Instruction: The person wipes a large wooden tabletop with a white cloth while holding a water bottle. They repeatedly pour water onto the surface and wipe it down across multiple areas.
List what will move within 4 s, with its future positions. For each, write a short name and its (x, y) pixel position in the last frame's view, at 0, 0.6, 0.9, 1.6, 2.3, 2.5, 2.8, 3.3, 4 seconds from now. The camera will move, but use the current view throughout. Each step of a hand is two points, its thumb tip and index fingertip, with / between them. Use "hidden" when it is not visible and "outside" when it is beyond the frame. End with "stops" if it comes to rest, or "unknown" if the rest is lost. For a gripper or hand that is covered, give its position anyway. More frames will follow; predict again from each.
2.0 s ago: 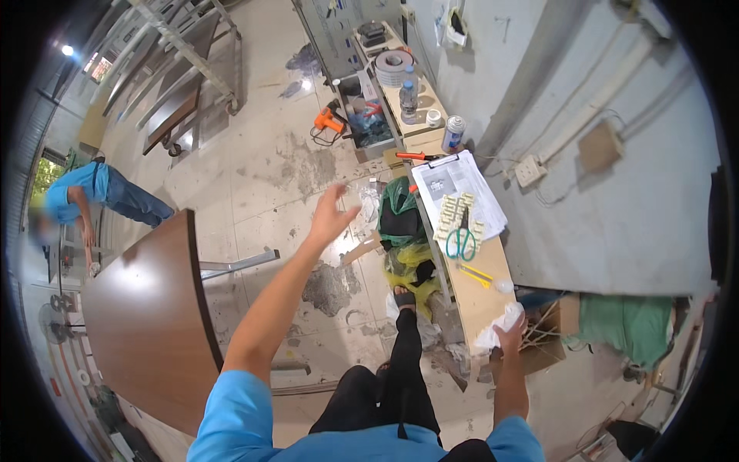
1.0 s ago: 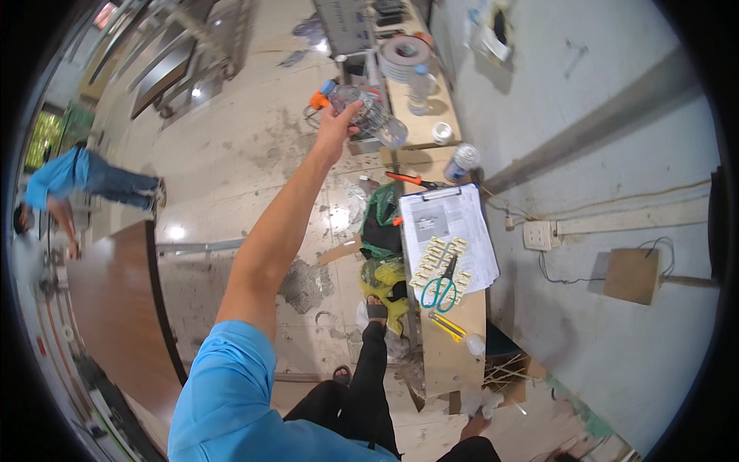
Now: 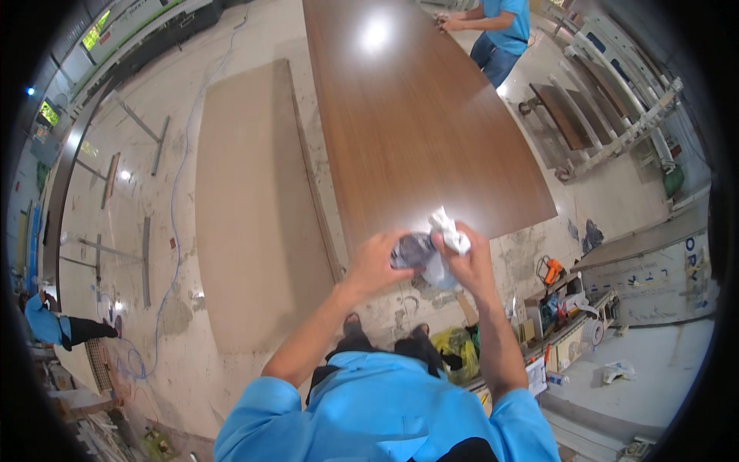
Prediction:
clear plastic water bottle: (409, 253) (362, 212) (299, 161) (256, 130) (289, 61) (302, 38) (310, 14) (341, 3) (345, 7)
white cloth: (446, 240) (393, 200) (348, 159) (300, 124) (319, 65) (343, 42) (386, 58) (380, 80) (267, 182)
left hand: (419, 270)/(410, 235) (380, 233)/(360, 204) (345, 198)/(329, 171) (291, 166)/(302, 147) (313, 96)/(318, 81) (322, 71)/(327, 58) (328, 46)/(334, 37) (339, 39)/(351, 32) (347, 35)/(371, 35)
right hand: (436, 240)/(446, 239) (377, 196)/(395, 195) (330, 157)/(347, 153) (295, 129)/(302, 122) (316, 68)/(324, 63) (344, 40)/(351, 42) (392, 55)/(394, 55) (373, 81)/(390, 78) (270, 189)/(270, 188)

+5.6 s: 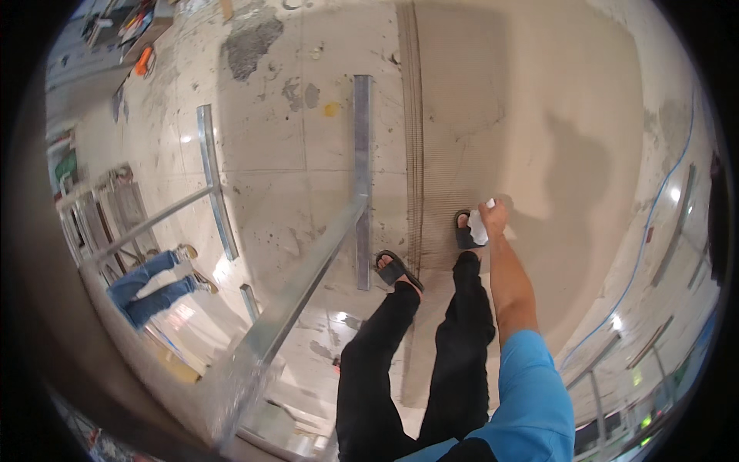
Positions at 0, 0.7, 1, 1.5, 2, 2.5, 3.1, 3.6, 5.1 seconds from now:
white cloth: (479, 223) hidden hidden hidden hidden hidden (91, 326) (90, 326) (247, 450)

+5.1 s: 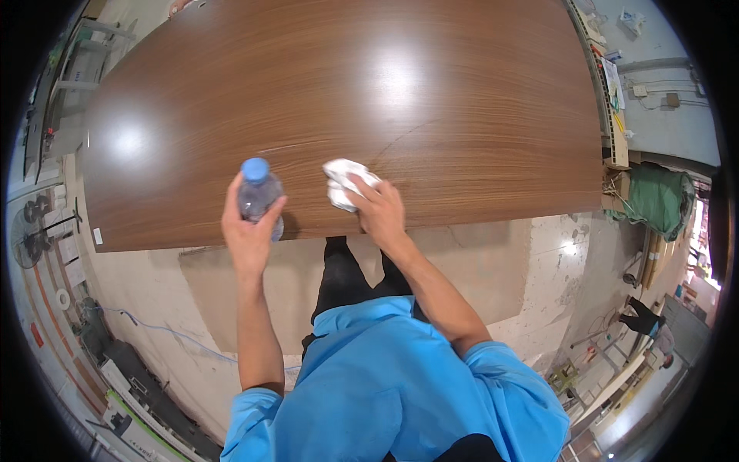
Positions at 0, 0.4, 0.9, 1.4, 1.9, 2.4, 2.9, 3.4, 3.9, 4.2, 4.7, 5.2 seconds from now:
clear plastic water bottle: (261, 204) (205, 227) (186, 262) (169, 250) (187, 313) (253, 394) (260, 374) (278, 361) hidden hidden hidden (339, 33)
white cloth: (349, 184) (298, 220) (364, 200) (326, 209) (388, 177) (385, 181) (386, 181) (390, 180) (367, 196) (348, 179) (468, 151) (465, 144)
blue bottle cap: (255, 171) (174, 213) (160, 259) (144, 244) (158, 328) (235, 431) (244, 410) (262, 398) hidden hidden hidden outside
left hand: (281, 199)/(254, 174) (216, 217)/(187, 202) (196, 252)/(168, 243) (176, 241)/(157, 235) (186, 304)/(171, 306) (247, 392)/(235, 406) (254, 371)/(239, 385) (271, 358)/(259, 376) unknown
right hand: (391, 187)/(387, 176) (364, 204)/(354, 193) (349, 218)/(345, 204) (353, 232)/(343, 218) (404, 190)/(389, 177) (399, 187)/(388, 177) (400, 187)/(389, 176) (405, 184)/(394, 174) (383, 215)/(372, 199) (358, 196)/(353, 182) (461, 164)/(472, 153) (454, 158)/(467, 151)

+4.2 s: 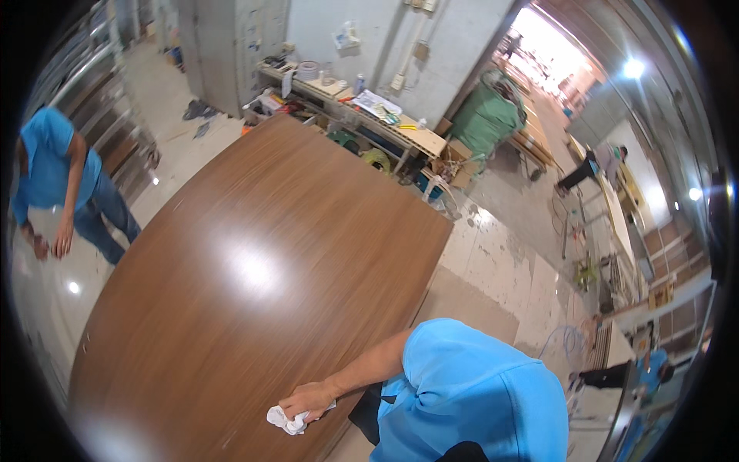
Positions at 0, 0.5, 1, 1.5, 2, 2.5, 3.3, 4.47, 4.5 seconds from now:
clear plastic water bottle: hidden hidden (179, 361) (240, 290) (277, 236) (273, 235) (256, 305) (208, 408) (208, 414)
white cloth: (290, 419) (337, 322) (331, 322) (423, 279) (509, 441) (487, 362) (412, 185) (276, 337) (288, 292)
blue bottle cap: hidden hidden (127, 360) (193, 272) (242, 208) (241, 205) (214, 299) (181, 424) (182, 430)
right hand: (308, 422)/(295, 419) (344, 334)/(342, 321) (335, 338)/(337, 325) (428, 291)/(433, 280) (508, 437)/(514, 438) (491, 360)/(495, 360) (402, 202)/(400, 203) (297, 282)/(295, 273) (299, 272)/(298, 263)

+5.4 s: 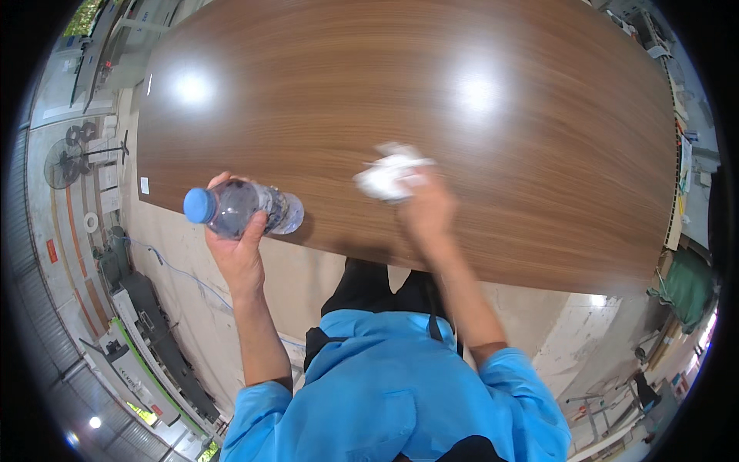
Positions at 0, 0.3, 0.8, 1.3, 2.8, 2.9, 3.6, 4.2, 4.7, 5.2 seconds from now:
clear plastic water bottle: (248, 210) (242, 197) (252, 187) (327, 183) (345, 187) (333, 191) (245, 212) (241, 209) (239, 206) (242, 199)
white cloth: (390, 173) (536, 187) (445, 252) (511, 217) (488, 210) (456, 195) (424, 180) (435, 179) (453, 152) (522, 201)
blue bottle cap: (199, 206) (194, 191) (213, 162) (356, 176) (400, 182) (366, 178) (234, 202) (228, 197) (206, 190) (199, 177)
left hand: (268, 210)/(225, 175) (257, 201)/(223, 165) (268, 196)/(250, 143) (335, 204)/(340, 160) (360, 206)/(367, 163) (340, 215)/(341, 166) (267, 234)/(246, 179) (267, 234)/(243, 173) (250, 221)/(242, 163) (249, 209)/(237, 157)
right hand: (418, 186)/(411, 175) (524, 208)/(523, 200) (443, 268)/(451, 259) (520, 230)/(525, 213) (504, 212)/(515, 202) (465, 202)/(474, 189) (443, 186)/(452, 171) (447, 182)/(456, 173) (465, 164)/(474, 157) (512, 199)/(525, 203)

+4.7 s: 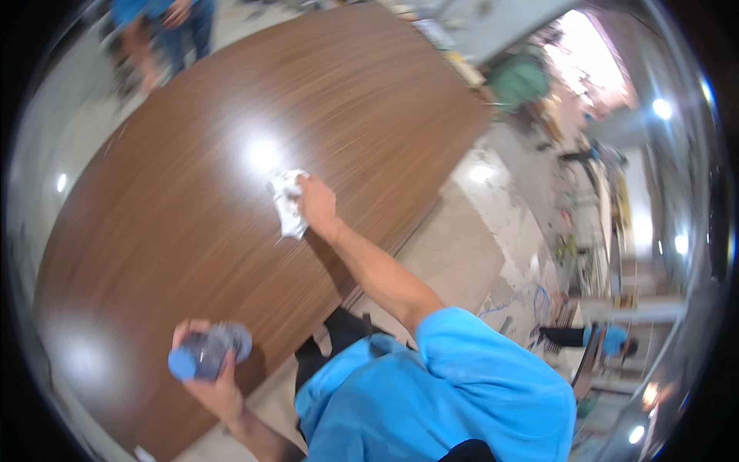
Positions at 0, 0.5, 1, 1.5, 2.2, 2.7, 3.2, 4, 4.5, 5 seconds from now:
clear plastic water bottle: (215, 350) (212, 341) (228, 359) (360, 388) (387, 394) (375, 406) (376, 363) (337, 293) (325, 301) (327, 293)
white cloth: (289, 201) (354, 177) (343, 173) (328, 187) (314, 199) (283, 233) (268, 258) (341, 144) stops
blue bottle cap: (182, 363) (169, 354) (200, 398) (366, 435) (402, 427) (394, 441) (377, 386) (307, 259) (291, 271) (295, 258)
left hand: (232, 348)/(186, 322) (223, 340)/(180, 317) (246, 352)/(188, 348) (366, 368)/(324, 408) (390, 375)/(357, 410) (376, 389)/(347, 422) (381, 342)/(353, 372) (337, 275)/(312, 284) (322, 285)/(300, 297) (327, 275)/(302, 286)
right hand: (302, 199)/(303, 189) (348, 183)/(357, 176) (343, 174)/(330, 165) (323, 185)/(309, 190) (299, 204)/(285, 211) (279, 232)/(262, 238) (276, 243)/(262, 242) (342, 141)/(337, 131) stops

